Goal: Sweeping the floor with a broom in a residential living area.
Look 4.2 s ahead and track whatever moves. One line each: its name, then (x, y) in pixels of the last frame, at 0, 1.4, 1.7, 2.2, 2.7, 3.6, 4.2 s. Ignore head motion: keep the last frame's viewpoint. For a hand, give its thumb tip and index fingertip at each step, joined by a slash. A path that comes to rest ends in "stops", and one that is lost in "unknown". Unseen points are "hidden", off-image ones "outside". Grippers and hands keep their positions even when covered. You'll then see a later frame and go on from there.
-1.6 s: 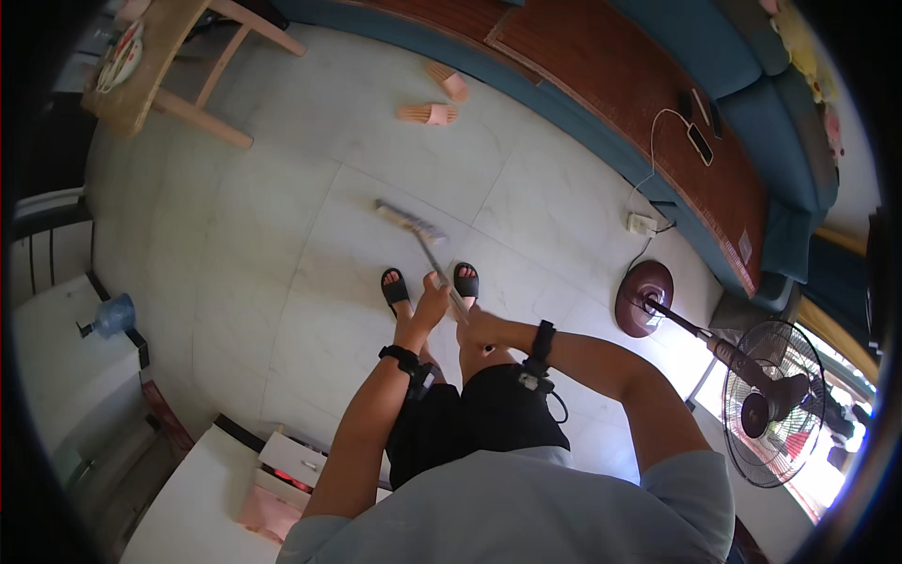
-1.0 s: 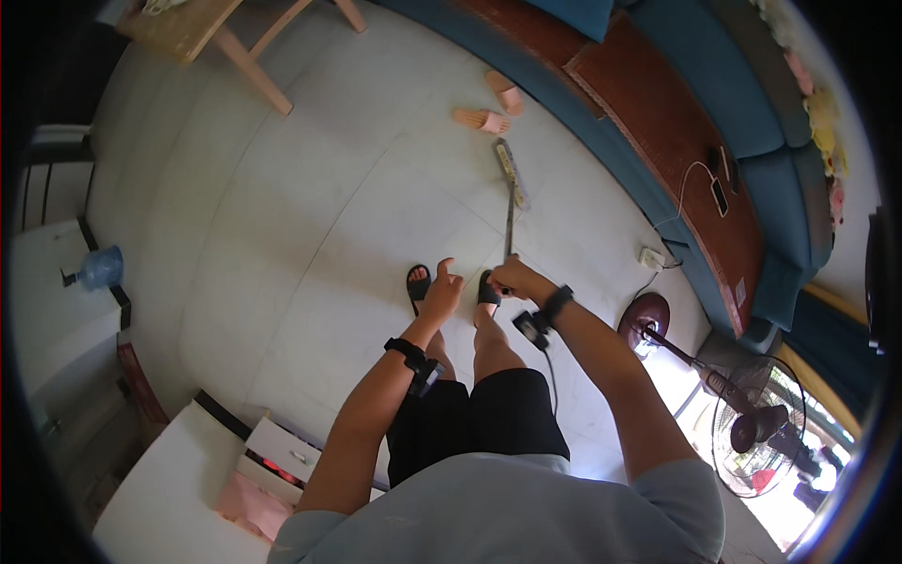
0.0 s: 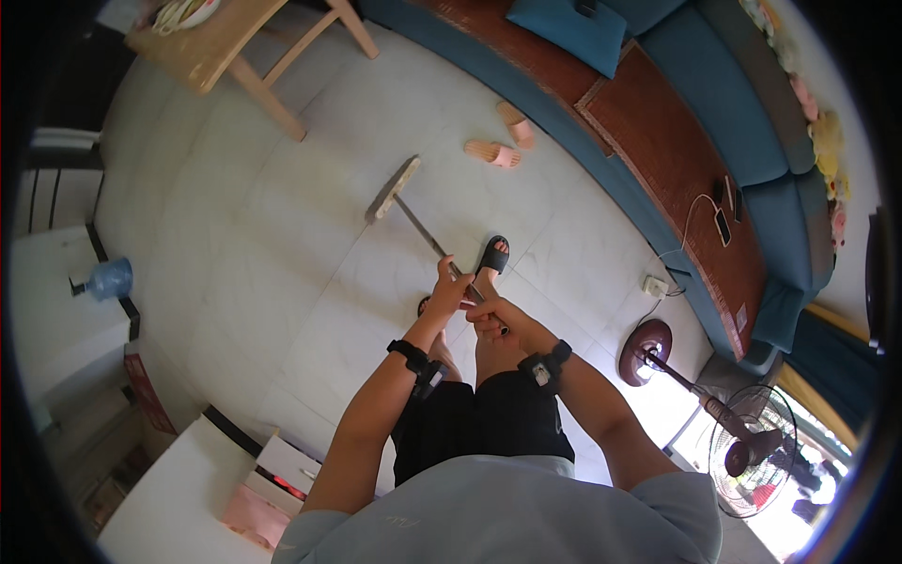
long-handled broom: (421, 230) (608, 183) (620, 202) (534, 183) (535, 135) (453, 100) (431, 108)
left hand: (470, 276)/(453, 260) (610, 223)/(613, 225) (608, 243)/(608, 238) (543, 231)/(535, 218) (521, 184)/(516, 176) (435, 159)/(428, 152) (451, 133)/(446, 127)
right hand: (473, 311)/(473, 308) (621, 221)/(621, 225) (617, 233)/(610, 238) (548, 255)/(540, 254) (543, 187)/(547, 185) (479, 137)/(487, 142) (469, 137)/(474, 140)

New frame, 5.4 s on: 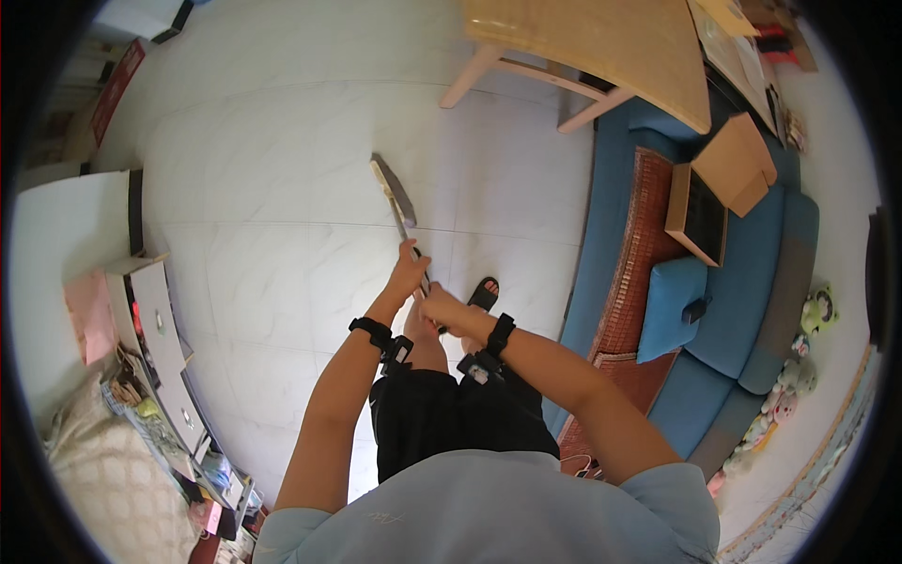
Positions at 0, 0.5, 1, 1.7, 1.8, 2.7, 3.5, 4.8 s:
long-handled broom: (403, 233) (523, 206) (542, 170) (640, 199) (633, 181) (617, 174) (609, 222) (315, 353)
left hand: (427, 257)/(414, 245) (474, 238)/(477, 224) (500, 231)/(494, 218) (565, 212)/(557, 198) (564, 213)/(558, 200) (551, 220)/(543, 207) (556, 235)/(552, 222) (357, 326)/(347, 325)
right hand: (421, 312)/(425, 291) (534, 269)/(539, 267) (540, 228)/(543, 233) (644, 234)/(648, 237) (634, 216)/(638, 220) (624, 217)/(623, 215) (607, 278)/(607, 279) (343, 359)/(348, 362)

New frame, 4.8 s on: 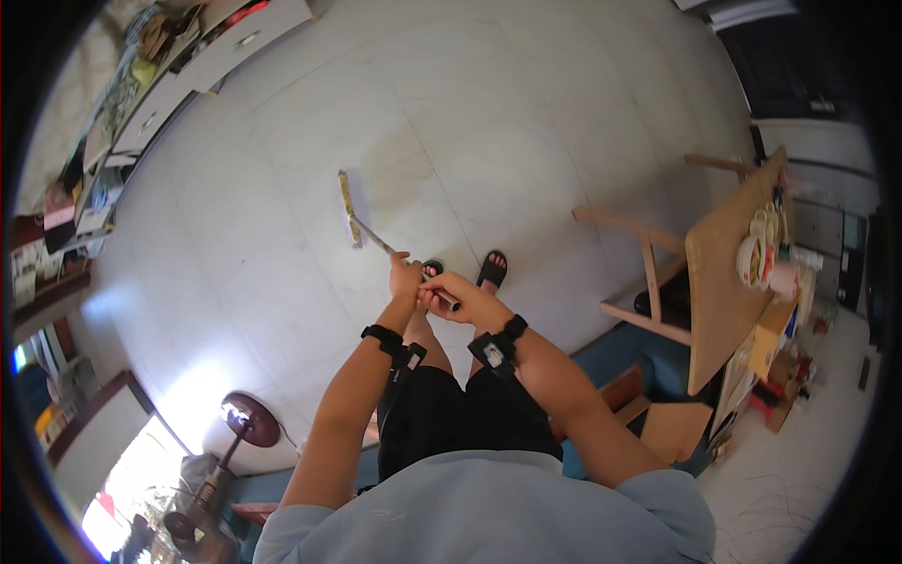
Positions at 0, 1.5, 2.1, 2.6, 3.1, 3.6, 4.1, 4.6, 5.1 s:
long-handled broom: (378, 241) (378, 144) (445, 76) (328, 111) (447, 33) (341, 32) (428, 14) (323, 1) (287, 26)
left hand: (419, 264)/(405, 253) (434, 168)/(434, 167) (487, 120)/(482, 113) (378, 141)/(377, 137) (480, 70)/(477, 66) (387, 62)/(383, 60) (460, 55)/(460, 47) (368, 24)/(365, 22) (332, 48)/(332, 48)
right hand: (423, 280)/(424, 286) (433, 138)/(441, 142) (471, 101)/(473, 103) (376, 92)/(379, 94) (465, 44)/(469, 45) (387, 23)/(392, 25) (450, 21)/(453, 22) outside (314, 6)/(314, 7)

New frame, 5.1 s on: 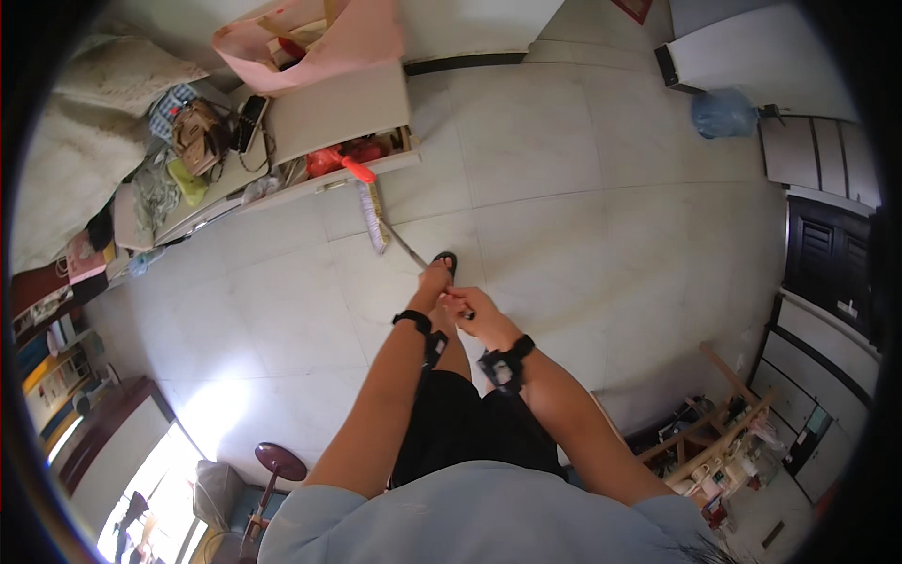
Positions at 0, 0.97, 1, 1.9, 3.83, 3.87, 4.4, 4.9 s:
long-handled broom: (402, 244) (492, 148) (503, 148) (501, 94) (660, 174) (658, 163) (665, 191) (669, 250)
left hand: (448, 282)/(446, 273) (509, 205)/(511, 202) (521, 207)/(522, 205) (518, 144)/(516, 139) (619, 214)/(621, 209) (616, 203)/(617, 198) (637, 221)/(639, 221) (624, 253)/(626, 250)
right hand: (452, 287)/(452, 293) (539, 196)/(539, 200) (550, 198)/(551, 202) (550, 132)/(551, 137) (669, 221)/(670, 220) (667, 211)/(668, 210) (663, 220)/(665, 219) (661, 245)/(660, 247)

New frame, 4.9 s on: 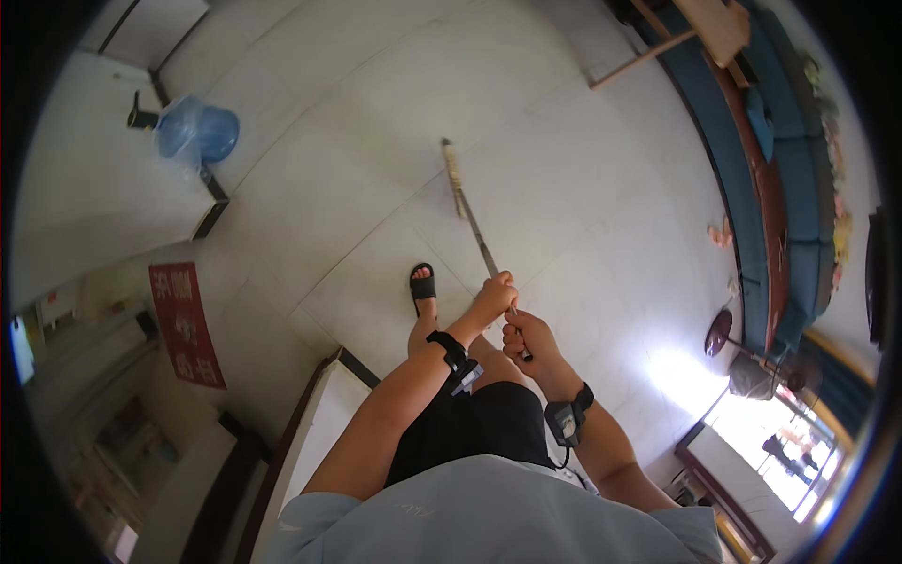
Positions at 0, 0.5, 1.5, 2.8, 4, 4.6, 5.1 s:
long-handled broom: (476, 234) (538, 306) (449, 239) (541, 214) (564, 158) (672, 177) (626, 154)
left hand: (513, 293)/(508, 291) (526, 319)/(515, 312) (464, 298)/(460, 279) (546, 277)/(538, 260) (572, 211)/(570, 208) (665, 205)/(656, 193) (625, 199)/(610, 187)
right hand: (509, 314)/(513, 317) (510, 346)/(510, 348) (452, 320)/(453, 320) (568, 294)/(564, 297) (581, 238)/(578, 233) (660, 205)/(657, 209) (646, 199)/(648, 205)

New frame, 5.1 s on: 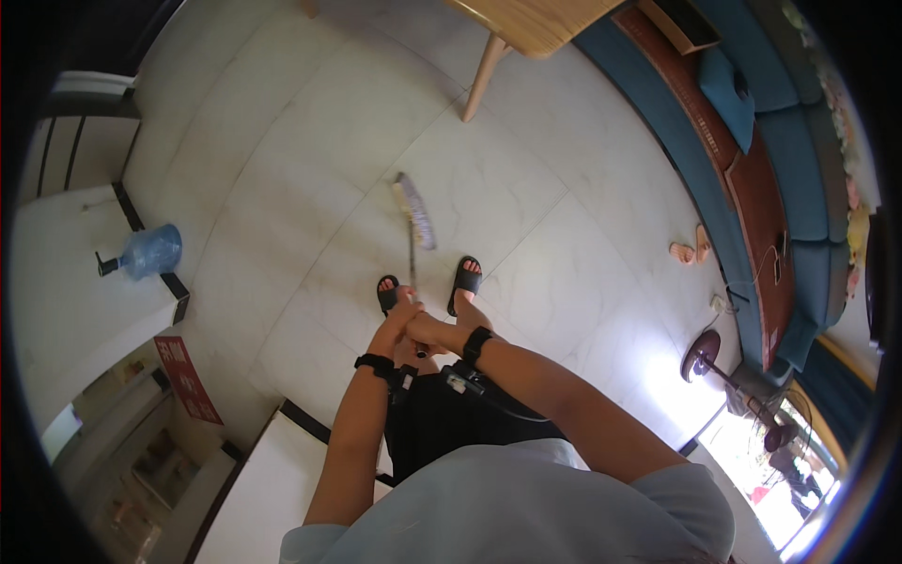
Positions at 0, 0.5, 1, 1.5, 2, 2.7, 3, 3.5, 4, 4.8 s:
long-handled broom: (413, 254) (427, 189) (364, 198) (332, 138) (452, 53) (304, 137) (357, 76) (316, 134) (298, 100) (448, 29)
left hand: (423, 304)/(412, 289) (456, 248)/(441, 229) (393, 243)/(384, 229) (356, 176)/(348, 164) (386, 129)/(379, 120) (345, 145)/(342, 143) (327, 154)/(324, 147) (312, 169)/(310, 163) (333, 130)/(331, 121) (372, 87)/(370, 80)
right hand: (407, 326)/(409, 333) (442, 274)/(447, 270) (377, 266)/(379, 275) (360, 207)/(365, 205) (441, 88)/(448, 91) (334, 160)/(340, 157) (365, 123)/(373, 118) (327, 189)/(337, 187) (324, 138)/(332, 133) (456, 64)/(456, 68)

